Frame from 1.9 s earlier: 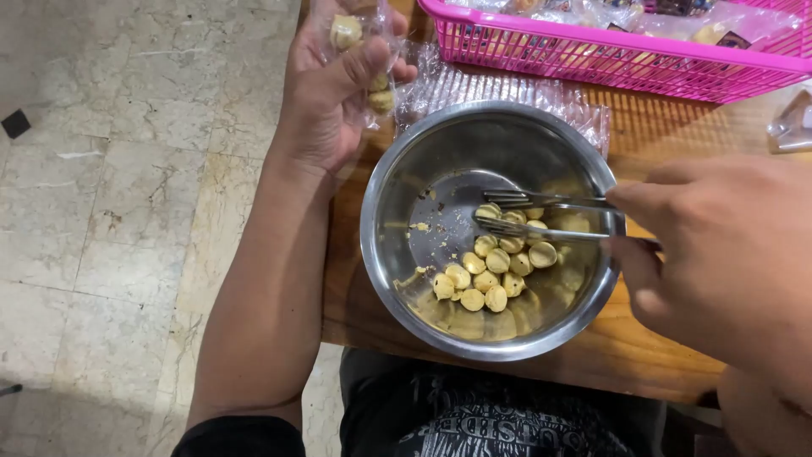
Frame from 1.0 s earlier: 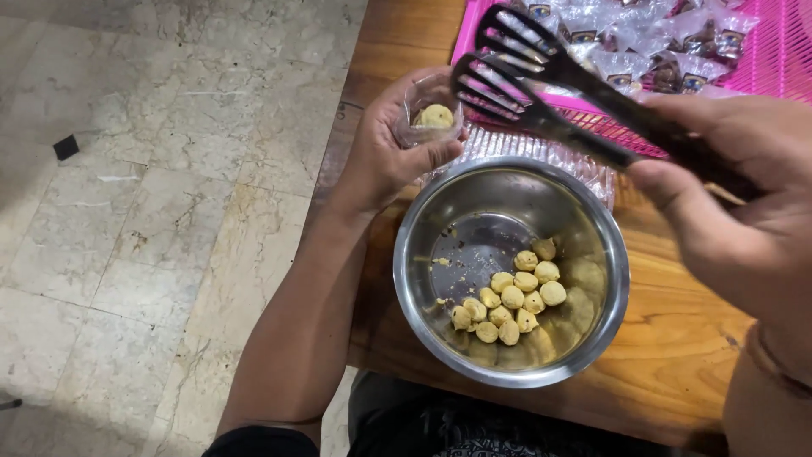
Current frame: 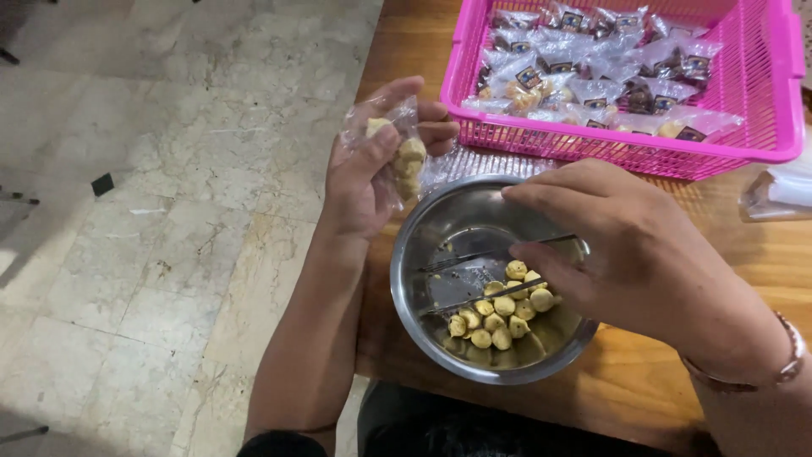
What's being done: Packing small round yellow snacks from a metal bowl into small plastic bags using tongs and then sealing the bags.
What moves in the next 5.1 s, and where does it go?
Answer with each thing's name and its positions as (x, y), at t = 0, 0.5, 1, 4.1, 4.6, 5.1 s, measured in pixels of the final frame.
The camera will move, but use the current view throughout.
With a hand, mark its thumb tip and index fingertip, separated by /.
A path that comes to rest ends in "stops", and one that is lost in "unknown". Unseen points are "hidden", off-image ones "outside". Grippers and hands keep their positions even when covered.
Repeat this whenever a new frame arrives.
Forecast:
metal tongs: (505, 273) (524, 275) stops
small clear bag of yellow snacks: (396, 152) (602, 216) (705, 219) hidden hidden hidden
left hand: (397, 130)/(421, 87) (685, 236)/(675, 98) (777, 321)/(730, 179) outside outside outside
right hand: (513, 248)/(507, 197) (604, 267)/(610, 206) (749, 253)/(748, 232) unknown

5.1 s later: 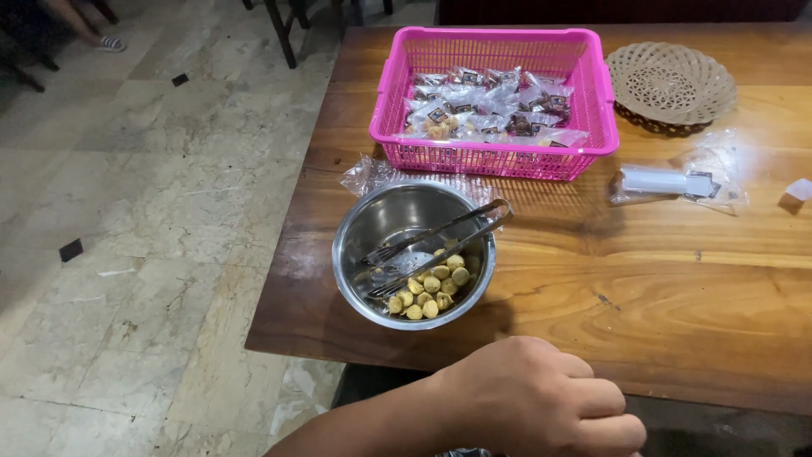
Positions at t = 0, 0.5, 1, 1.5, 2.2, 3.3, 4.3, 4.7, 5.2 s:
small clear bag of yellow snacks: hidden (549, 319) (548, 303) (565, 290) (568, 288) (573, 292) (572, 287) stops
left hand: (644, 440)/(603, 428) (568, 369)/(544, 359) (536, 370)/(534, 350) (520, 344)/(524, 324) (526, 327)/(523, 317) (516, 324)/(535, 309) (564, 313)/(549, 307) (574, 317)/(558, 310) (565, 308)/(559, 299)
right hand: (560, 453)/(535, 413) (557, 297)/(532, 277) (550, 347)/(543, 304) (561, 318)/(553, 309) (563, 311)/(549, 308) (547, 325)/(548, 323) (596, 320)/(594, 319) (588, 313)/(609, 301) (585, 302)/(595, 307)

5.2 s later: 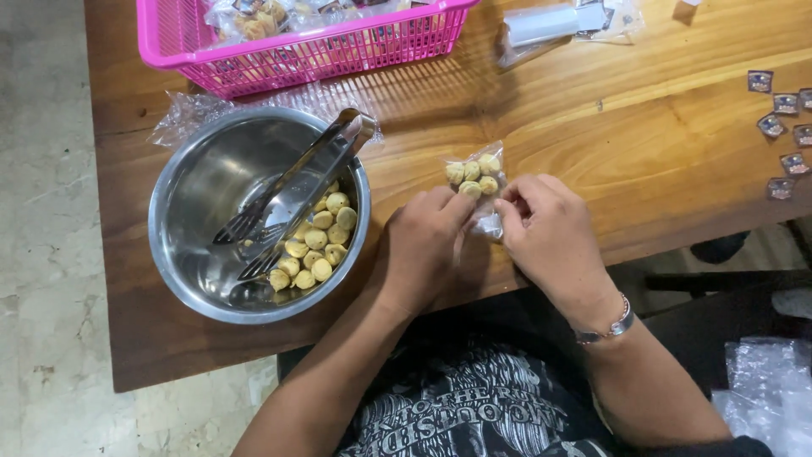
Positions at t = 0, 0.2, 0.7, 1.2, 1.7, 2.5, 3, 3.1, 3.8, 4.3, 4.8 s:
small clear bag of yellow snacks: (476, 185) (478, 184) (482, 194) (484, 192) (478, 192) (469, 185) (471, 215) (471, 215) (474, 225) (468, 234) (463, 235)
small dark label sticker: hidden hidden hidden hidden hidden outside outside outside (704, 214) (487, 254) (472, 237)
left hand: (478, 216)/(469, 208) (486, 233)/(484, 221) (488, 217)/(484, 210) (489, 201)/(481, 170) (481, 207)/(487, 166) (473, 213)/(484, 186) (471, 223)/(474, 206) (472, 224)/(475, 212) (471, 232)/(480, 212) (475, 241)/(483, 205) (483, 243)/(489, 205)
right hand: (497, 203)/(508, 205) (497, 205)/(504, 208) (504, 229)/(497, 211) (500, 207)/(501, 189) (493, 219)/(483, 154) (473, 204)/(479, 166) (809, 181)/(809, 161) outside (714, 202)/(705, 205) (501, 239)/(471, 215) (476, 231)/(471, 209)

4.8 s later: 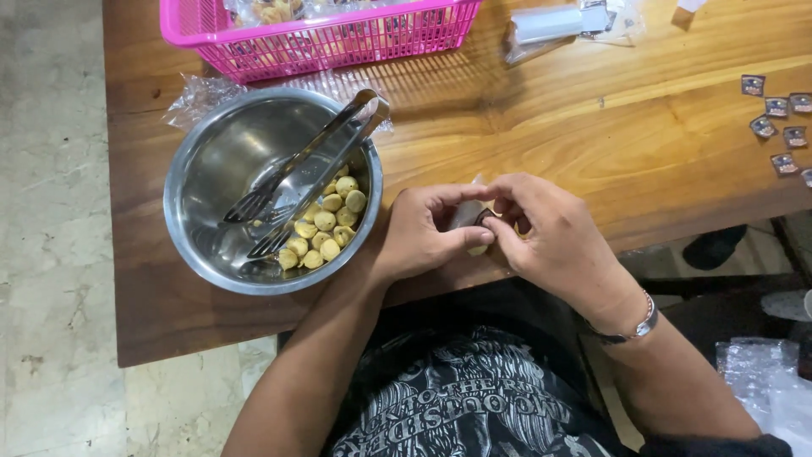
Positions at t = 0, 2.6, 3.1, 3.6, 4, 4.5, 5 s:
small clear bag of yellow snacks: (472, 222) (318, 4) stops
small dark label sticker: (485, 218) (310, 8) stops
small clear plastic bag: hidden (279, 88) (358, 85) (508, 140) (557, 287) (504, 235) (494, 202)
right hand: (486, 217)/(482, 194) (322, 110)/(307, 106) (416, 46)/(400, 41) (562, 159)/(546, 157) (600, 244)/(580, 248) (556, 187)/(537, 184) (548, 180)/(544, 143)

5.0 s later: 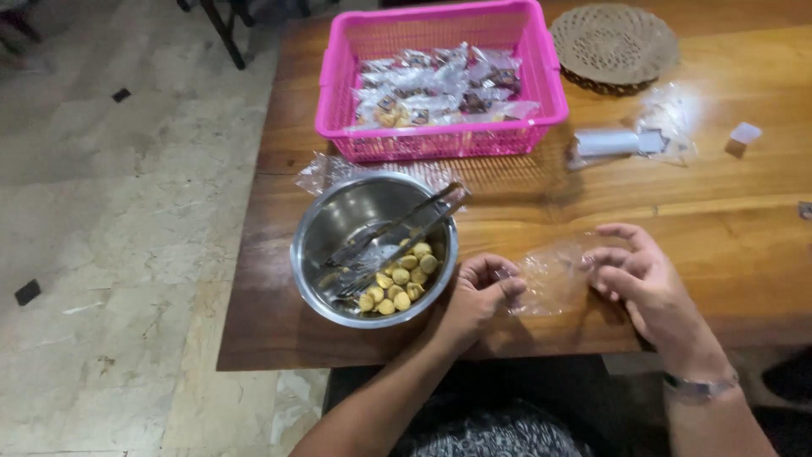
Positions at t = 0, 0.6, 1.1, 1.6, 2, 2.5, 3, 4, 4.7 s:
small clear plastic bag: (552, 277) (563, 266) (521, 249) (529, 251) (515, 254) (547, 286) (537, 274) (515, 266) (551, 379)
left hand: (524, 281)/(514, 275) (532, 292)/(521, 284) (540, 293)/(502, 304) (522, 291)/(519, 287) (537, 292)/(536, 297) (524, 321)/(517, 318) (513, 307)/(525, 281) (502, 298)/(501, 298) (553, 418)/(553, 388)
right hand: (603, 264)/(601, 233) (610, 230)/(643, 207) (533, 303)/(533, 299) (545, 294)/(547, 297) (546, 302)/(537, 298) (570, 328)/(567, 328) (539, 307)/(565, 318) (548, 298)/(553, 311) (581, 390)/(558, 383)

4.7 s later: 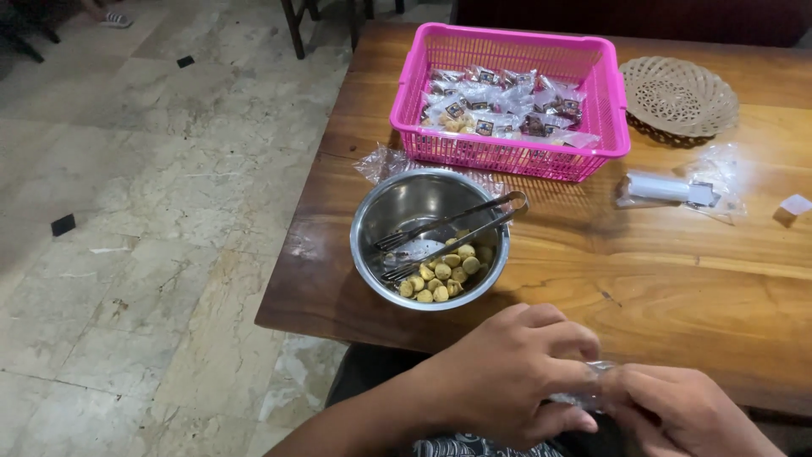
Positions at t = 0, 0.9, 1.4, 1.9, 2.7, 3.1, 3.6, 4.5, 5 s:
metal tongs: (450, 237) (450, 237) (450, 237) (450, 237) (440, 236) (482, 208) (484, 221) (496, 176) (482, 239)
small clear plastic bag: (589, 385) (551, 434) (502, 451) (474, 419) (299, 161) (350, 138) (364, 145) stops
left hand: (590, 418)/(592, 391) (535, 414)/(546, 403) (506, 430)/(524, 442) outside/(502, 352) (342, 164)/(323, 147) (377, 140)/(365, 130) (392, 152)/(377, 130) (391, 148)/(380, 135) (396, 152)/(383, 142)
right hand: (611, 406)/(587, 396) (591, 447)/(587, 429) outside (521, 449)/(457, 431) (471, 239)/(444, 212) (501, 209)/(489, 192) (506, 216)/(495, 207) (530, 183)/(514, 155) (502, 234)/(486, 222)

